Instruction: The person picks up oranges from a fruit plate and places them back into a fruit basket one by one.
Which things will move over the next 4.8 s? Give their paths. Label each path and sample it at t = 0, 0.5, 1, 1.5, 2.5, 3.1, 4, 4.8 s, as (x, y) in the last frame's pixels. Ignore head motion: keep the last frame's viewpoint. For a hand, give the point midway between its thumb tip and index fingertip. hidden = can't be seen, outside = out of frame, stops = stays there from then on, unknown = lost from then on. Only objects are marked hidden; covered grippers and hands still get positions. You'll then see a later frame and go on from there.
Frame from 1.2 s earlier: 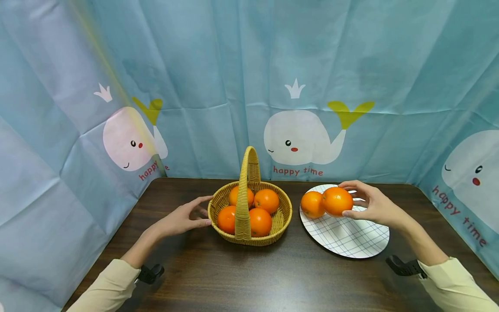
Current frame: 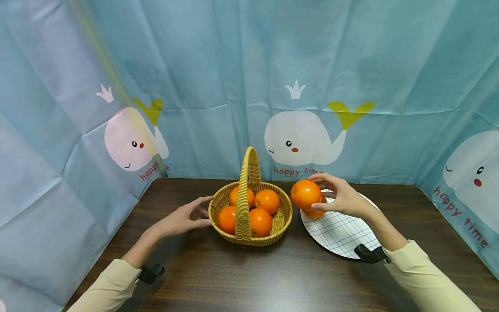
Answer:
orange: (306, 194) (294, 194) (283, 195) (275, 195) (263, 194) (250, 201) stops
right hand: (307, 194) (294, 195) (283, 195) (275, 195) (262, 194) (292, 192) (331, 201) (311, 204)

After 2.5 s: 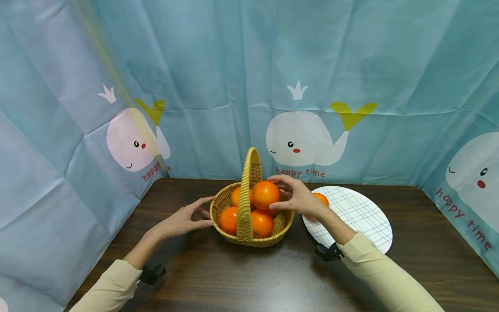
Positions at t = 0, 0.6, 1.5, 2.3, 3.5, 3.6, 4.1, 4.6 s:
orange: (265, 195) (252, 202) stops
orange: (318, 205) (318, 205) (318, 205) (318, 206) (320, 196) (318, 194) (303, 188) (295, 187)
right hand: (264, 194) (294, 193) (333, 202) (313, 205) (321, 197) (318, 195) (304, 189) (294, 188)

